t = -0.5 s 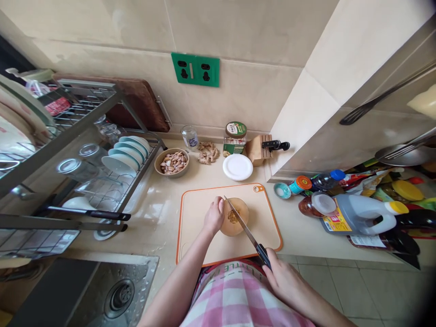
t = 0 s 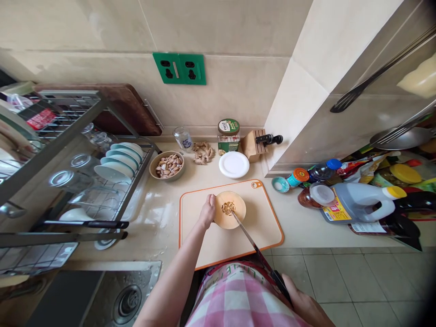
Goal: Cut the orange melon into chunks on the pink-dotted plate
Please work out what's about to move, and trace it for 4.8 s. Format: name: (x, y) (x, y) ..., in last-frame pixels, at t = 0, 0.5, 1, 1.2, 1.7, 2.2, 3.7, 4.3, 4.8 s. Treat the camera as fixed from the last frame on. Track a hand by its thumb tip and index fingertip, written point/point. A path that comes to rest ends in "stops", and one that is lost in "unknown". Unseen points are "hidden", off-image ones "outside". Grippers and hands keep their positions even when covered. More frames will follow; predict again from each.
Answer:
black-handled kitchen knife: (259, 253) (260, 255) (249, 242) (249, 239) (250, 237) (290, 228) hidden (259, 236) (259, 238)
orange melon piece: (228, 210) (227, 208) (225, 203) (224, 202) (226, 200) (221, 204) (211, 202) stops
left hand: (213, 195)/(217, 201) (213, 193)/(217, 197) (211, 189)/(217, 196) (212, 188)/(217, 196) (237, 212)/(212, 196) (219, 220)/(207, 195) (198, 205)/(199, 201) stops
right hand: (279, 290)/(273, 276) (279, 292)/(273, 285) (266, 270)/(262, 264) (264, 263)/(259, 255) (265, 260)/(258, 250) (311, 252)/(300, 243) unknown

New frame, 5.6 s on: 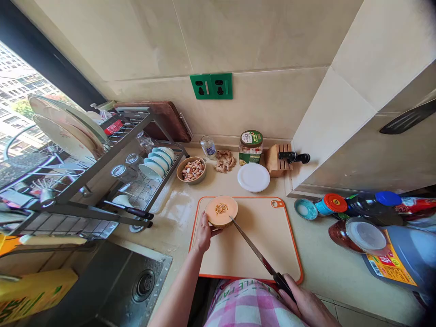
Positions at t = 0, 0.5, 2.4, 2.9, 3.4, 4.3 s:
black-handled kitchen knife: (263, 259) (252, 251) (243, 192) (272, 222) (282, 224) hidden
orange melon piece: (221, 211) (220, 210) (201, 218) (191, 258) outside hidden
orange melon piece: hidden hidden (222, 210) (244, 235) (253, 239) hidden
left hand: (207, 212)/(212, 210) (206, 210)/(212, 211) (202, 217)/(191, 210) (156, 260)/(193, 237) outside/(182, 313) unknown
right hand: (280, 289)/(278, 286) (266, 273)/(266, 272) (229, 209)/(234, 203) (255, 236)/(257, 227) (274, 255)/(275, 249) unknown

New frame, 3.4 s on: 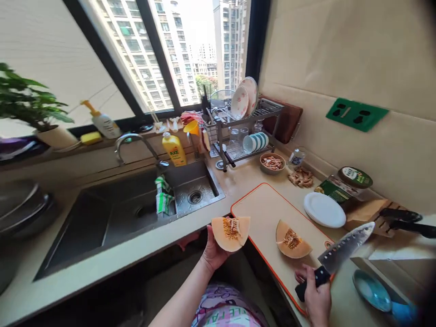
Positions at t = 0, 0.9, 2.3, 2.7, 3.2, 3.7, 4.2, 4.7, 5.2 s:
black-handled kitchen knife: (335, 257) outside outside outside outside outside outside outside outside
orange melon piece: (231, 233) hidden outside outside outside outside outside outside outside
right hand: (306, 266)/(305, 268) outside outside outside outside outside outside outside outside

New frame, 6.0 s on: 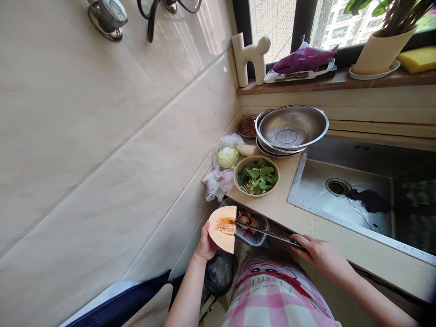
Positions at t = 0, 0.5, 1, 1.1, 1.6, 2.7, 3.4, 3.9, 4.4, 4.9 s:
black-handled kitchen knife: (272, 235) (271, 239) (273, 251) (274, 254) (283, 270) (285, 276) (286, 268) (282, 264) (274, 258) (272, 249)
orange melon piece: (223, 228) (224, 230) (226, 230) (227, 230) (225, 224) (224, 230) (224, 228) (222, 227) (219, 234) (222, 240)
left hand: (209, 221)/(227, 218) (210, 222)/(228, 220) (215, 231)/(224, 218) (217, 233)/(223, 215) (226, 242)/(216, 213) (224, 247)/(215, 217) (222, 245)/(215, 215) (218, 240)/(213, 214) (206, 234)/(223, 225) (207, 233)/(229, 231)

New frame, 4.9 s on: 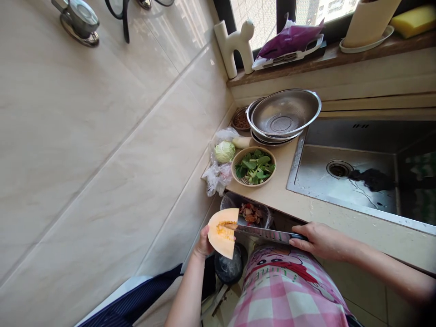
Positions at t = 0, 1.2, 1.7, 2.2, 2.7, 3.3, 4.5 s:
black-handled kitchen knife: (271, 234) (267, 228) (268, 223) (268, 226) (268, 229) (269, 238) (268, 232)
orange melon piece: (223, 231) (221, 227) (219, 223) (220, 222) (223, 225) (222, 228) (220, 225)
left hand: (208, 225)/(229, 221) (207, 219)/(227, 215) (205, 218)/(224, 212) (205, 219)/(223, 212) (208, 221)/(228, 217) (208, 227)/(226, 219) (206, 222)/(222, 216)
right hand: (290, 241)/(300, 247) (289, 235)/(291, 231) (291, 233)/(293, 231) unknown

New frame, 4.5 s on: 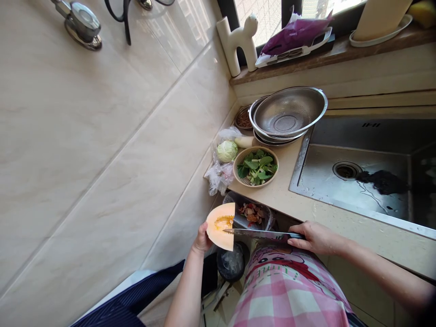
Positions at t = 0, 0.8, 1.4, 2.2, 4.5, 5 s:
black-handled kitchen knife: (268, 234) (272, 229) (270, 229) (271, 220) hidden hidden
orange melon piece: (221, 225) (222, 222) (224, 220) (223, 219) outside hidden
left hand: (206, 222)/(223, 216) (209, 218)/(225, 214) (212, 218)/(225, 214) (209, 216)/(224, 210) outside unknown
right hand: (289, 240)/(296, 246) (291, 236)/(300, 244) (289, 237)/(297, 245) (292, 227)/(288, 220) unknown

